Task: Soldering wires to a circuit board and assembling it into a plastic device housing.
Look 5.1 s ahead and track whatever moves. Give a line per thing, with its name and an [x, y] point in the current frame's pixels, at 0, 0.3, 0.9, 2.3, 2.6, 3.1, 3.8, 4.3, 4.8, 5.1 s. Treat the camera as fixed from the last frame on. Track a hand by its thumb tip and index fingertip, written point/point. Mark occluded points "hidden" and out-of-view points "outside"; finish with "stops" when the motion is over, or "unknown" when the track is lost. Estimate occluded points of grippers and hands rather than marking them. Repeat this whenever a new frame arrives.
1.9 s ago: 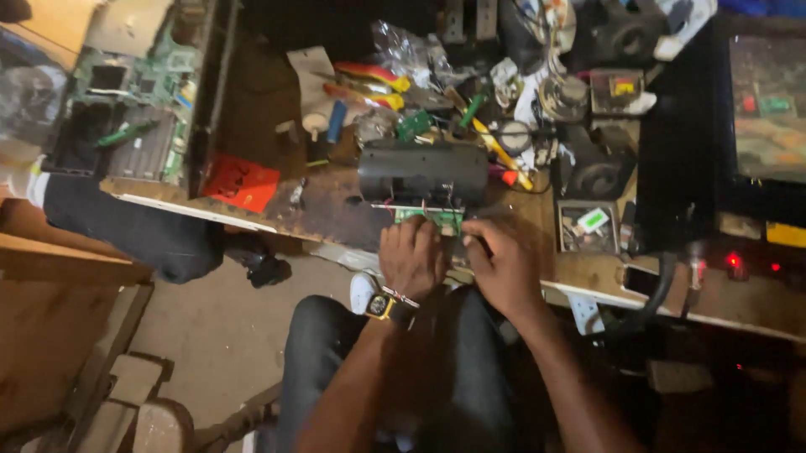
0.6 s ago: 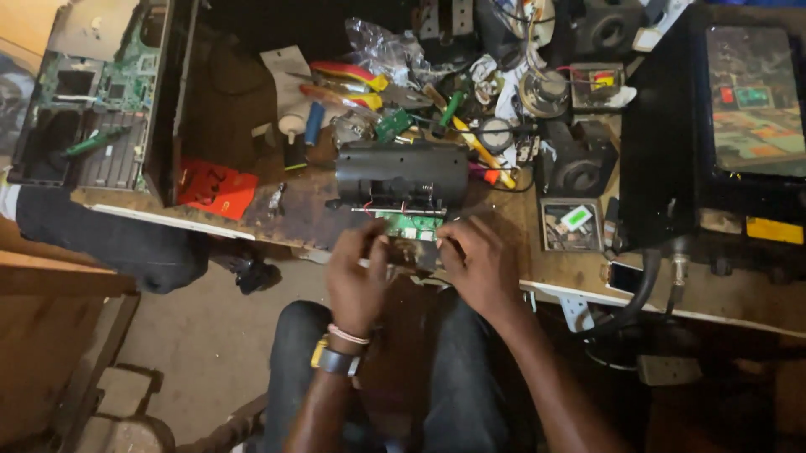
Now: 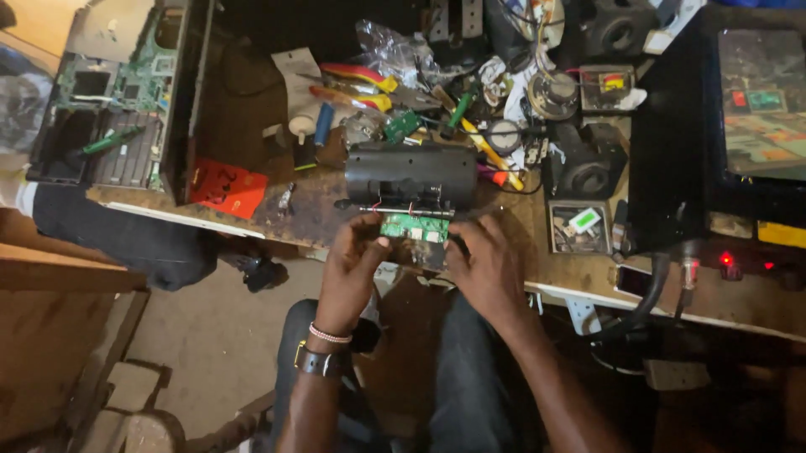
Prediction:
left hand: [386, 242]/[377, 217] [369, 234]/[368, 216] [369, 233]/[372, 216] [377, 235]/[377, 223] [375, 238]/[372, 224] [368, 242]/[355, 220] [369, 244]/[365, 233] [372, 245]/[368, 240] [380, 246]/[372, 239] [390, 249]/[373, 238]
right hand: [451, 243]/[451, 229] [449, 244]/[450, 233] [454, 243]/[451, 227] [452, 240]/[450, 229] [451, 245]/[450, 226] [444, 247]/[443, 223] [440, 251]/[439, 222] [443, 252]/[444, 221] [446, 251]/[448, 221] [448, 247]/[450, 212]

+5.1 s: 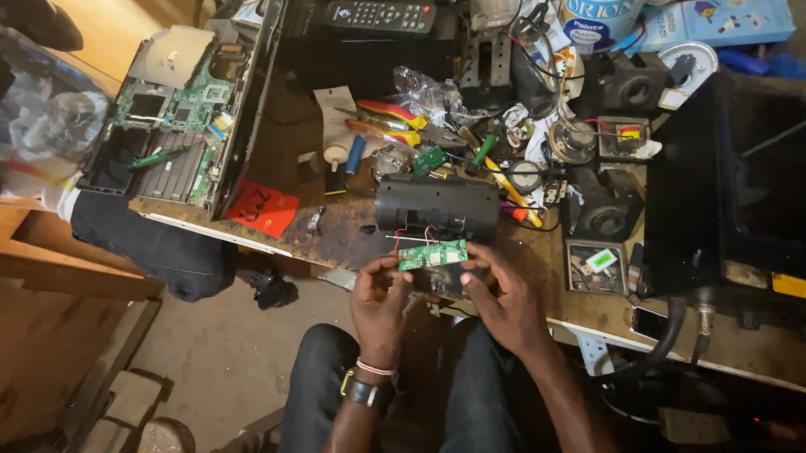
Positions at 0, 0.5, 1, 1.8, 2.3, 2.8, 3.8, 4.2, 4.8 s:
left hand: [411, 274]/[396, 263] [394, 260]/[400, 253] [420, 276]/[412, 263] [417, 273]/[414, 257] [405, 271]/[393, 252] [409, 266]/[404, 262] [408, 263]/[404, 264] [407, 264]/[404, 260] [410, 269]/[407, 258]
right hand: [468, 276]/[470, 243] [463, 275]/[468, 241] [469, 271]/[462, 263] [466, 280]/[467, 256] [466, 273]/[466, 260] [469, 267]/[466, 269] [476, 267]/[474, 249] stops

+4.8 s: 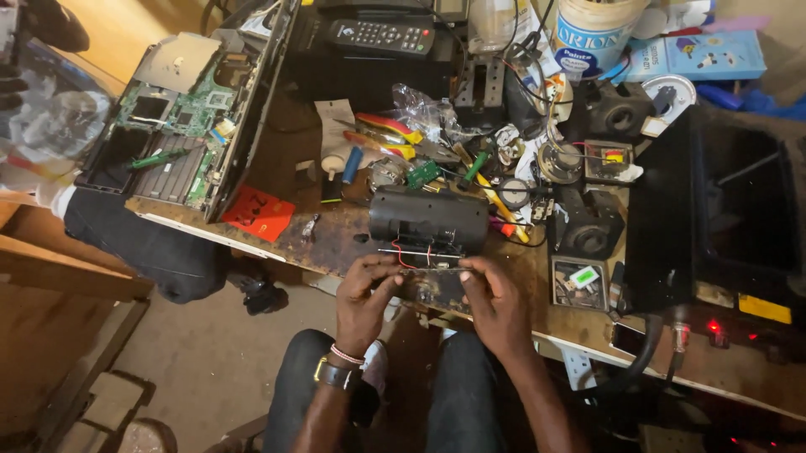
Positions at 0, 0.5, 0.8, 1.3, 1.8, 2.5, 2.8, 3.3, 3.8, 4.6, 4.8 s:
small green circuit board: [427, 266] [432, 263] [434, 263] [443, 261] [454, 270] stops
black cylindrical plastic housing with antenna: [428, 221] [428, 221] [428, 221] [430, 227] [447, 258] stops
left hand: [401, 275]/[399, 265] [390, 266]/[363, 233] [394, 262]/[398, 206] [393, 255]/[418, 196] [406, 296]/[416, 230] [404, 256]/[421, 226] [418, 260]/[420, 226] [414, 256]/[419, 229] [418, 263]/[418, 227] stops
right hand: [466, 275]/[463, 260] [476, 272]/[472, 258] [477, 268]/[473, 255] [487, 266]/[482, 255] [503, 269]/[500, 255] [490, 269]/[480, 262] stops

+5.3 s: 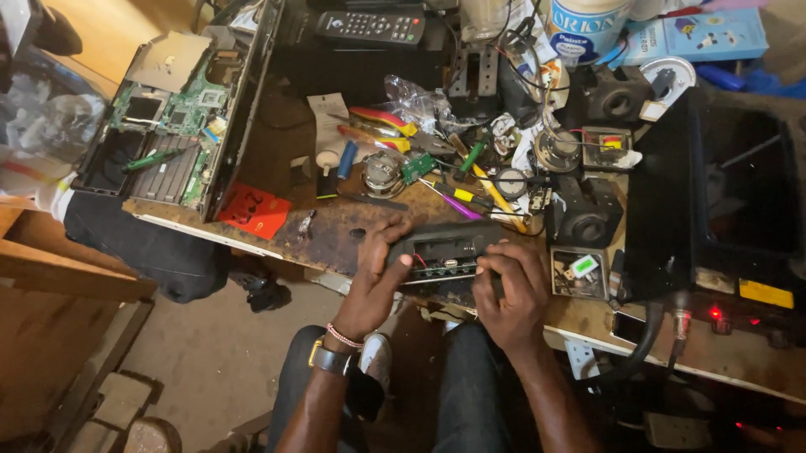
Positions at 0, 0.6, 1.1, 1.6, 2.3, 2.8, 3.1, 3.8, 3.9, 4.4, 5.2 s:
small green circuit board: [443, 269] [446, 271] [447, 272] [444, 275] [441, 268] [443, 259] [447, 273] [450, 282] [452, 283] [458, 293] [462, 301]
left hand: [409, 258]/[409, 225] [398, 262]/[409, 234] [399, 271]/[408, 242] [400, 283]/[403, 256] [403, 269]/[406, 249] [398, 256]/[406, 240] [402, 270]/[413, 265] [408, 282]/[414, 279] [409, 284]/[414, 281] [404, 306]/[418, 298] [438, 310]/[434, 308]
right hand: [483, 260]/[479, 261] [488, 265]/[487, 265] [495, 266]/[492, 266] [487, 269]/[485, 271] [478, 262]/[479, 258] [483, 261]/[480, 238] [495, 260]/[486, 253] [506, 257]/[510, 248] [506, 256]/[511, 245] [501, 254]/[494, 216] [499, 248]/[495, 215]

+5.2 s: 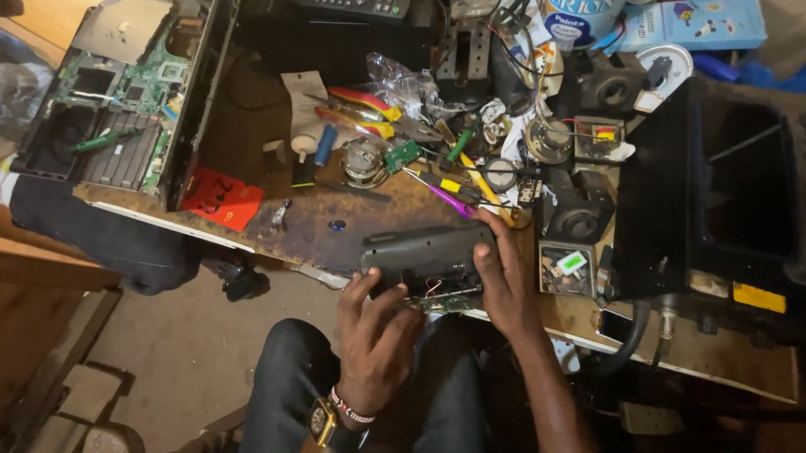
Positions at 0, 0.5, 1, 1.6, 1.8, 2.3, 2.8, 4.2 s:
small green circuit board: [445, 303] [446, 299] [446, 288] [445, 287] [443, 288] [444, 286] [435, 287] [426, 284]
left hand: [419, 313]/[414, 311] [415, 311]/[409, 311] [414, 300]/[421, 298] [418, 299]/[422, 296] [416, 297]/[419, 298] [414, 298]/[426, 291] [413, 301]/[422, 291] [400, 291]/[362, 246]
right hand: [485, 248]/[481, 210] [485, 248]/[482, 208] [484, 248]/[481, 208] [483, 247]/[481, 208] [483, 247]/[480, 209] [485, 246]/[481, 209] [460, 282]/[480, 209] [456, 286]/[481, 214]

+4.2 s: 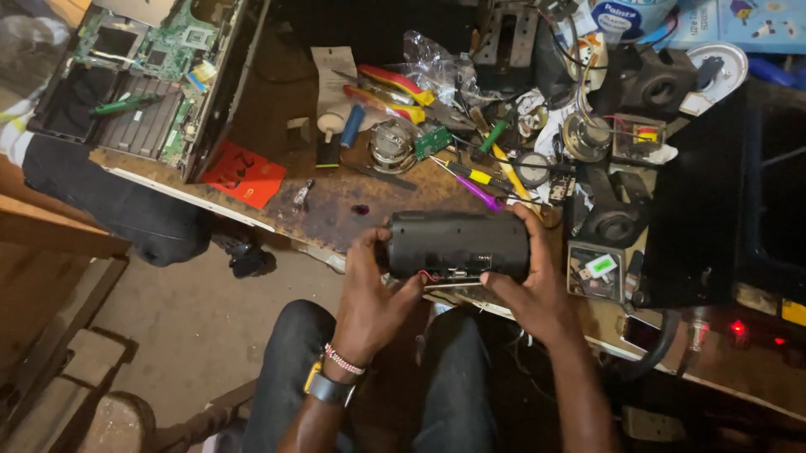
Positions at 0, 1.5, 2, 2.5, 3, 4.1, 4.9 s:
small green circuit board: [453, 277] [460, 246] [471, 244] [471, 242] [477, 245] [470, 282] [468, 281]
left hand: [426, 283]/[389, 233] [473, 237]/[435, 193] [486, 246]/[473, 213] [488, 242]/[470, 213] [485, 247]/[489, 228] [444, 294]/[450, 282] [452, 274]/[449, 266]
right hand: [484, 281]/[515, 209] [487, 275]/[516, 203] [486, 278]/[518, 205] [487, 274]/[518, 207] [480, 283]/[513, 203] [480, 301]/[501, 223] [494, 297]/[503, 226]

